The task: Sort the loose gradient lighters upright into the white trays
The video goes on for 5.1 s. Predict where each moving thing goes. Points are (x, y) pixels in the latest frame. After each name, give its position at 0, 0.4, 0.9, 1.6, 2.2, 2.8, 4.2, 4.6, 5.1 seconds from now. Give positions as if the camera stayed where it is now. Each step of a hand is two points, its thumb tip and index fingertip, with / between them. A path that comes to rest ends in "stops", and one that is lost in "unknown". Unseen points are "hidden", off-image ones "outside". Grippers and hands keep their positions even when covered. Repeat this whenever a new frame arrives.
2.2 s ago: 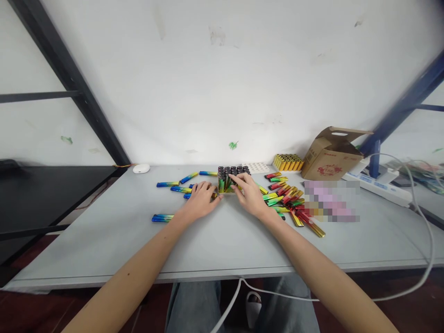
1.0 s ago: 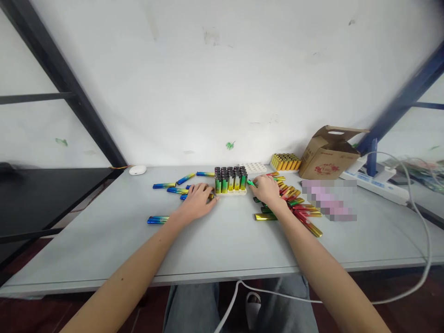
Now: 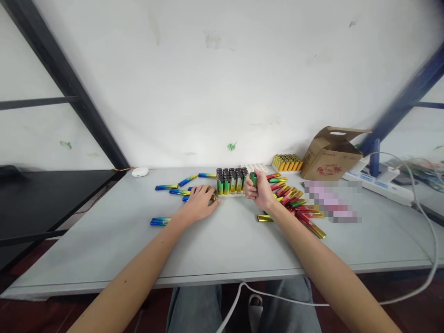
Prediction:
green-yellow gradient lighter: (253, 181) (251, 182) (250, 183) (249, 182) (236, 185) (234, 187) stops
green-yellow gradient lighter: hidden hidden hidden hidden hidden hidden (268, 200) (262, 198) (253, 175)
left hand: (219, 200)/(217, 195) (219, 200)/(217, 195) (218, 200)/(216, 195) (218, 200)/(217, 194) (217, 200)/(216, 195) (217, 198)/(217, 194) (209, 188)/(216, 187) (211, 188)/(216, 188) (214, 181)/(215, 191)
right hand: (252, 169)/(253, 183) (249, 171)/(250, 184) (248, 173)/(249, 186) (249, 170)/(244, 176) (238, 188)/(234, 178) (237, 185)/(236, 179) (266, 207)/(264, 203) (258, 199)/(258, 196) (251, 168)/(245, 170)

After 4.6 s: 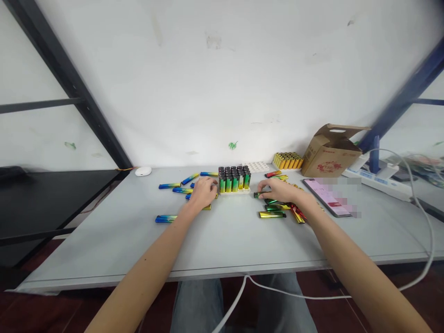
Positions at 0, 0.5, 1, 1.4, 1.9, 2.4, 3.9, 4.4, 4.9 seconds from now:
green-yellow gradient lighter: (264, 195) (254, 173) (257, 174) (256, 177) (260, 175) (247, 180) (244, 182) (241, 186) (241, 186)
right hand: (260, 197)/(260, 194) (253, 166)/(247, 168) (261, 160)/(255, 176) (255, 167)/(258, 181) (262, 163)/(257, 175) (247, 174)/(243, 175) (249, 180)/(246, 176) (267, 169)/(261, 167) (267, 198)/(269, 196)

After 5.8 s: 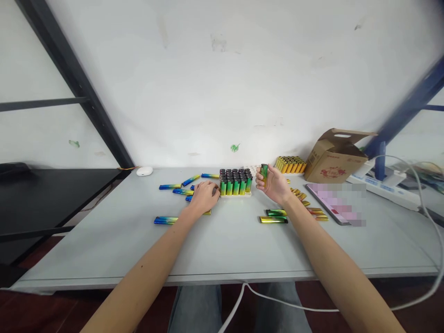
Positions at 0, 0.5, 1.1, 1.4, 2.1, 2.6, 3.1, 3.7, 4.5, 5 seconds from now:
white tray of green lighters: (236, 183) (236, 183) (236, 183) (236, 183) (236, 183) (236, 183) (236, 183) (236, 183) (235, 177) (233, 170)
green-yellow gradient lighter: (230, 189) (230, 189) (230, 189) (230, 189) (230, 189) (230, 189) (230, 189) (230, 188) (229, 182) (228, 173)
green-yellow gradient lighter: (236, 189) (236, 189) (236, 189) (236, 189) (236, 189) (236, 189) (236, 189) (236, 188) (235, 182) (233, 173)
green-yellow gradient lighter: (242, 189) (242, 189) (242, 189) (242, 189) (242, 189) (242, 189) (242, 189) (243, 188) (241, 182) (239, 173)
green-yellow gradient lighter: (264, 173) (266, 175) (266, 177) (265, 175) (255, 184) (251, 185) (249, 189) (249, 188) (247, 181) (244, 173)
left hand: (217, 190)/(218, 192) (217, 190)/(219, 192) (217, 190)/(219, 192) (217, 190)/(219, 192) (217, 190)/(219, 191) (217, 190)/(219, 192) (217, 189)/(219, 188) (220, 196)/(223, 188) (221, 190)/(220, 190) (220, 179)/(218, 177)
right hand: (268, 162)/(261, 171) (269, 159)/(264, 173) (264, 166)/(266, 178) (270, 160)/(262, 172) (256, 181)/(256, 176) (255, 181)/(253, 178) (251, 186)/(252, 166) (241, 199)/(248, 173) (240, 189)/(250, 175) (238, 181)/(252, 169)

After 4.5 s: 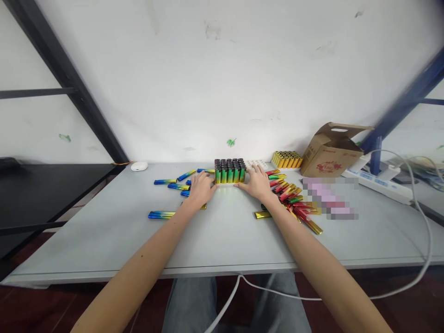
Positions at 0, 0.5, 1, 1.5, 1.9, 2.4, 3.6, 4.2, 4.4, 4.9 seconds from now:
white tray of green lighters: (230, 172) (228, 164) (229, 160) stops
white slotted tray: (257, 164) (257, 164) (256, 163) (253, 173) (230, 188) (226, 187) (228, 188) (226, 188) (229, 189) (237, 195)
green-yellow gradient lighter: (224, 177) (223, 168) (223, 164) stops
green-yellow gradient lighter: (230, 177) (228, 168) (229, 164) stops
green-yellow gradient lighter: (236, 177) (234, 168) (234, 164) stops
green-yellow gradient lighter: (242, 176) (239, 168) (239, 164) stops
blue-yellow gradient lighter: (205, 170) hidden hidden hidden hidden hidden (216, 178) (242, 179) (249, 178) (254, 176)
left hand: (216, 185)/(215, 185) (216, 175)/(214, 172) (217, 171)/(214, 169) (212, 182)/(210, 184) (221, 185)/(218, 181) (224, 198)/(222, 185) (213, 181)/(216, 170) (224, 187)/(218, 172) (225, 195)/(217, 187) (233, 202)/(226, 190)
right hand: (235, 184)/(246, 170) (233, 176)/(248, 164) (233, 171)/(248, 164) (248, 182)/(252, 176) (235, 190)/(232, 182) (239, 189)/(234, 188) (238, 188)/(235, 176) (234, 184)/(237, 182) (244, 172)/(245, 185) (247, 170)/(248, 171)

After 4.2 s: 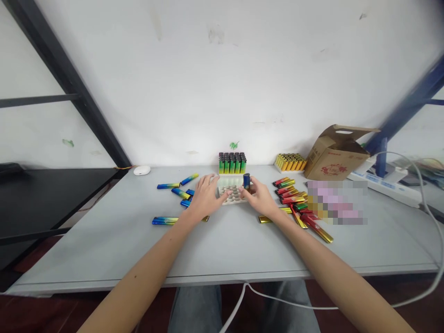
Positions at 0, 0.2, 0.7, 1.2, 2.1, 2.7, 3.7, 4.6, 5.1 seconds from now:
white slotted tray: (232, 194) (234, 194) (243, 200) (243, 200) (243, 200) (243, 200) (238, 197) (235, 196) (234, 196)
blue-yellow gradient lighter: (247, 183) (254, 183) (259, 180) (264, 180) (254, 183) (234, 182) (230, 183) (227, 184) (227, 184)
blue-yellow gradient lighter: (189, 179) (189, 179) (189, 179) (189, 179) (189, 179) (189, 179) (189, 179) (208, 183) (209, 180)
left hand: (228, 192)/(221, 176) (229, 199)/(221, 191) (238, 207)/(230, 194) (238, 206)/(231, 194) (236, 210)/(231, 193) (236, 207)/(228, 191) (228, 195)/(222, 186) (207, 187)/(204, 185) (206, 184)/(207, 179)
right hand: (239, 188)/(241, 186) (249, 176)/(250, 189) (252, 175)/(253, 175) (264, 168)/(266, 184) (254, 172)/(246, 178) (232, 178)/(230, 178) (231, 186)/(229, 177) (236, 193)/(234, 191) (238, 193)/(234, 192)

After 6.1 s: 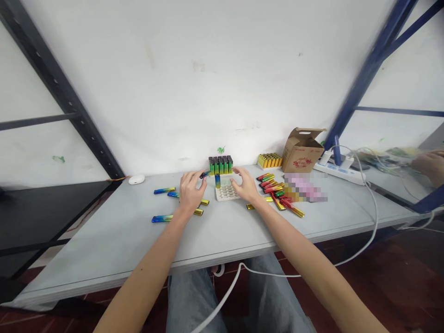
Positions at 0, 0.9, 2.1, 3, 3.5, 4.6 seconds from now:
blue-yellow gradient lighter: (206, 174) (245, 164) (242, 172) (239, 176) (235, 174) (225, 179)
left hand: (204, 178)/(205, 171) (218, 191)/(213, 180) (222, 203)/(217, 187) (223, 205)/(217, 189) (224, 203)/(218, 189) (218, 191)/(212, 183)
right hand: (232, 180)/(230, 168) (239, 164)/(236, 163) (240, 164)/(241, 174) (238, 167)/(236, 177) (232, 168)/(231, 173) (226, 179)/(224, 180)

